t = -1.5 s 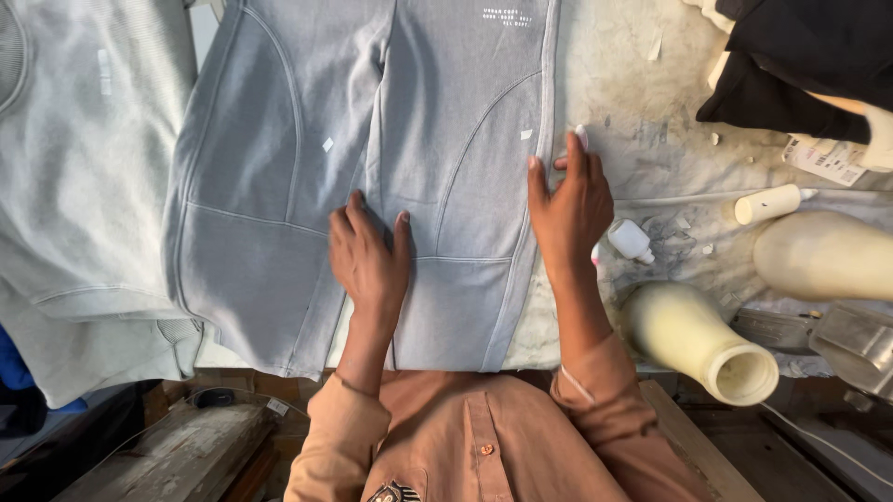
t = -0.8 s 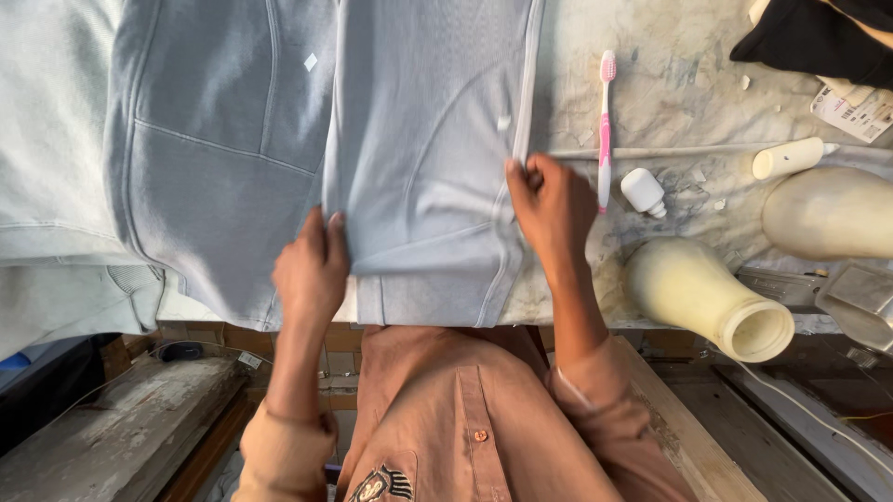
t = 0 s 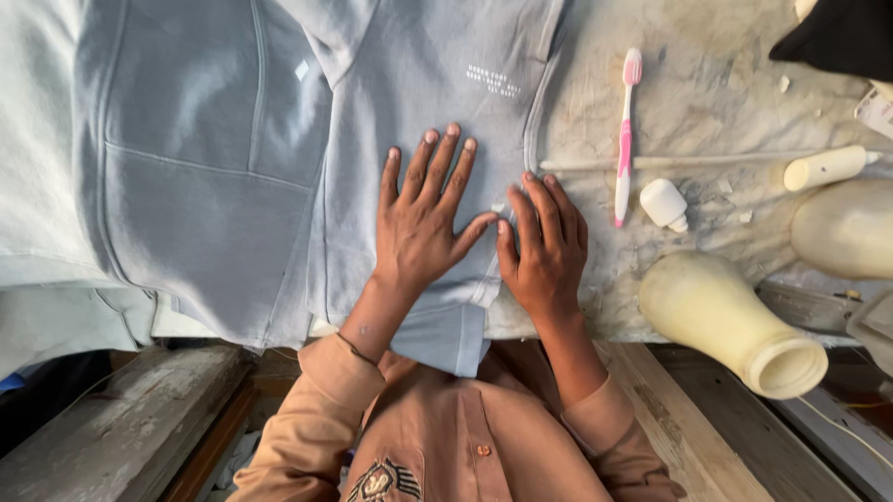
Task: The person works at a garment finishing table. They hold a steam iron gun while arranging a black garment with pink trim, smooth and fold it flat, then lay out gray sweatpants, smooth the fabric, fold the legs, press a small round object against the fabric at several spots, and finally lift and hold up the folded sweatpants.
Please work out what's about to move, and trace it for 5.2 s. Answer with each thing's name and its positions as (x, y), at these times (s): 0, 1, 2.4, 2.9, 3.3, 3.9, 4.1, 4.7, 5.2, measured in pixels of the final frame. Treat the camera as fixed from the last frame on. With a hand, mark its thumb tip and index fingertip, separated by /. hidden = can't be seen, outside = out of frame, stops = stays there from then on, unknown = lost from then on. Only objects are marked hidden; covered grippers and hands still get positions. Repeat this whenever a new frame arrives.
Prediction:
gray sweatpants: (356, 119) (351, 112) (350, 111) (347, 116) (347, 119) (349, 116) (348, 101) (352, 93) (353, 96)
left hand: (495, 212)/(469, 142) (497, 215)/(469, 143) (447, 342)/(465, 327) (382, 338)/(393, 325) (371, 313)/(372, 294) (453, 312)/(463, 292) (436, 300)/(445, 280) (347, 255)/(318, 232) (345, 252)/(331, 250)
right hand: (505, 219)/(511, 187) (503, 220)/(501, 189) (504, 215)/(516, 209) (511, 196)/(525, 202) (512, 201)/(534, 198) (502, 203)/(512, 166) (531, 198)/(558, 163) (513, 196)/(527, 206) (514, 199)/(530, 208)

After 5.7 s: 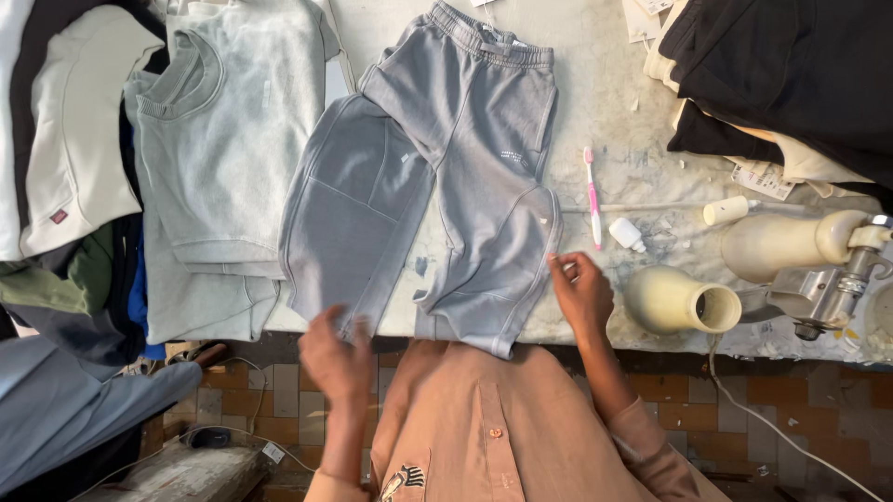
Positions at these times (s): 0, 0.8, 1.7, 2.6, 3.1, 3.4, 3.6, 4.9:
gray sweatpants: (440, 174) (438, 182) (431, 167) (418, 186) (429, 186) (438, 189) (432, 184) (219, 177)
left hand: (362, 317)/(336, 306) (340, 348)/(335, 328) (360, 286)/(328, 274) (264, 304)/(285, 305) (281, 303)/(298, 309) (319, 303)/(311, 289) (349, 314)/(351, 293) outside
right hand: (549, 260)/(561, 269) (491, 325)/(509, 312) (448, 290)/(456, 272) (387, 331)/(396, 321) (454, 328)/(483, 301) (516, 343)/(518, 322) (471, 330)/(484, 300) (381, 448)/(369, 406)

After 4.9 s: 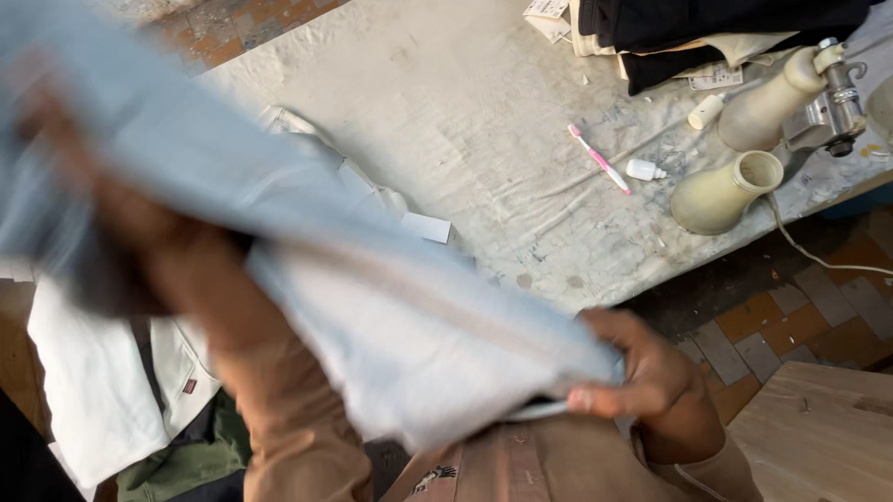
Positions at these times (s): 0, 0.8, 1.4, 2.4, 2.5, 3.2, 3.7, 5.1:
gray sweatpants: (335, 251) (519, 155) (524, 182) (518, 180) (518, 180) (506, 180) (524, 194) (538, 208)
left hand: (69, 115)/(81, 63) (555, 298)/(527, 288) (560, 376)/(557, 381) (450, 311)/(412, 287) (446, 309)/(422, 289) (452, 313)/(444, 290) (458, 295)/(456, 292) (491, 310)/(460, 298)
right hand: (578, 402)/(545, 372) (610, 332)/(614, 325) (655, 353)/(648, 352) (640, 366)/(641, 344) (584, 347)/(580, 329) (474, 308)/(471, 306) (552, 320)/(531, 315) (583, 353)/(595, 349)

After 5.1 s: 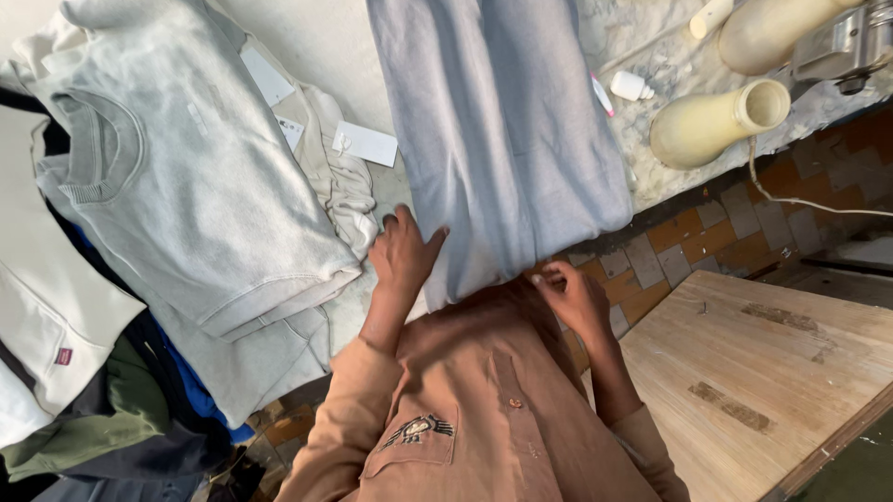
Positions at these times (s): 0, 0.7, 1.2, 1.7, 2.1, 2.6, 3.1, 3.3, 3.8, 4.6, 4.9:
gray sweatpants: (502, 119) (500, 124) (498, 117) (498, 115) (498, 103) (496, 85) (495, 76) (504, 72) (504, 58) (499, 61) (494, 74)
cream open-mouthed plastic flask: (714, 124) (714, 124) (714, 124) (714, 124) (714, 124) (714, 124) (714, 124) (714, 124) (709, 119) (625, 202) (494, 253)
left hand: (441, 236)/(406, 222) (424, 199)/(405, 174) (487, 275)/(456, 220) (487, 274)/(457, 220) (473, 269)/(461, 238) (446, 175)/(431, 159) (464, 228)/(451, 199) (485, 222)/(483, 207) outside (429, 109)/(417, 107) (438, 133)/(431, 116)
right hand: (534, 281)/(545, 276) (531, 252)/(546, 261) (492, 250)/(479, 231) (490, 250)/(483, 240) (482, 238)/(489, 234) (489, 170)/(493, 153) (490, 212)/(495, 203) (492, 219)/(497, 209) (699, 118)/(792, 114) (540, 227)/(564, 167) (444, 268)/(444, 208)

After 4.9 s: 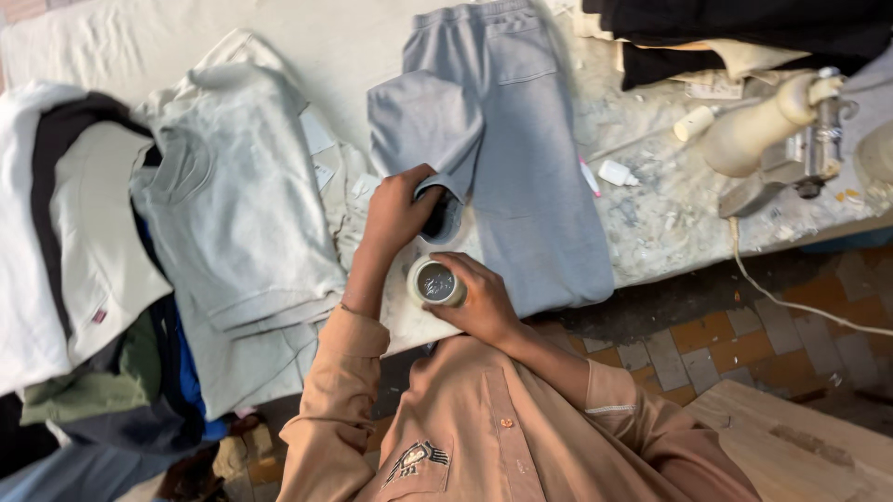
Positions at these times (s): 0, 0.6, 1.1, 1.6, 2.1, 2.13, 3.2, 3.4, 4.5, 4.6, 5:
gray sweatpants: (488, 153) (474, 155) (487, 167) (483, 172) (476, 173) (476, 172) (486, 157) (489, 160) (489, 148) (486, 147) (482, 146)
cream open-mouthed plastic flask: (437, 282) (372, 319) (372, 319) (376, 338) (373, 330) (370, 330) (416, 273) (414, 276) (421, 225) stops
small cream squeeze bottle: (694, 124) (694, 124) (694, 124) (694, 124) (694, 124) (694, 124) (697, 113) (685, 119) (508, 224) (500, 222) (501, 217)
left hand: (438, 194)/(436, 181) (399, 268)/(410, 246) (420, 318)/(423, 309) (443, 314)/(405, 283) (466, 313)/(395, 254) (463, 313)/(391, 257) (468, 279)/(430, 257) (469, 277)/(431, 255) (503, 223)/(466, 192) stops
right hand: (423, 307)/(430, 254) (482, 249)/(464, 239) (489, 298)/(478, 301) (464, 315)/(466, 260) (453, 321)/(462, 259) (460, 313)/(471, 255) (674, 112)/(698, 125) (680, 112)/(698, 130) (515, 237)/(516, 211) (506, 234)/(506, 208) (511, 230)/(505, 202)

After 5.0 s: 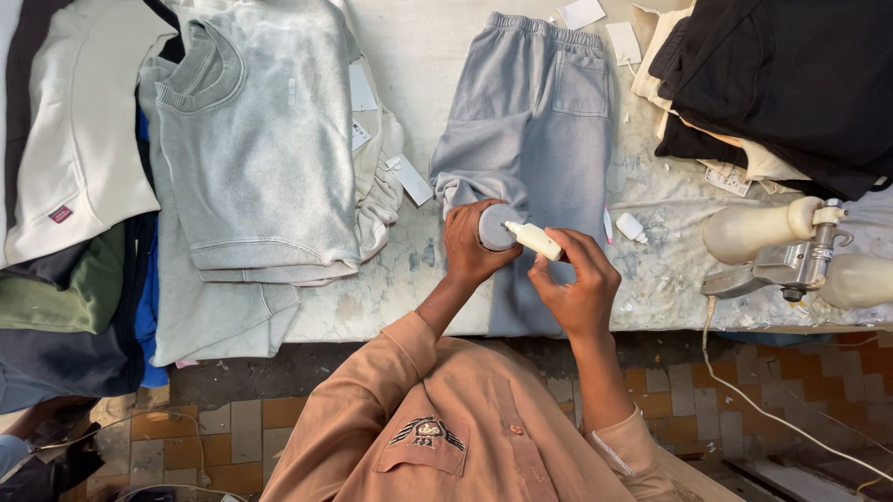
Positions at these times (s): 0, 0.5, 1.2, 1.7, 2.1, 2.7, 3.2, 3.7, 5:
gray sweatpants: (530, 165) (536, 170) (543, 173) (547, 171) (550, 163) (551, 169) (544, 162) (546, 164) (551, 168)
cream open-mouthed plastic flask: (498, 230) (495, 230) (475, 234) (485, 196) (489, 169) (469, 133) stops
small cream squeeze bottle: (537, 240) (704, 226) (693, 235) stops
spray gun with cream tank: (781, 247) (781, 247) (781, 247) (774, 242) (759, 327) (525, 290) (496, 288) (535, 331) (550, 359)
left hand: (521, 246)/(501, 206) (518, 241)/(498, 208) (502, 244)/(484, 213) (509, 205)/(491, 173) (507, 178)/(494, 144) (498, 143)/(480, 108) (492, 146)/(473, 111) (491, 149)/(482, 97) (480, 158)/(483, 106)
right hand: (542, 254)/(550, 227) (677, 237)/(700, 221) (721, 279)/(763, 300) (747, 232)/(788, 232) (718, 332)/(734, 334) (514, 312)/(538, 290) (489, 314)/(494, 301) (524, 363)/(535, 342) (542, 402)/(557, 377)

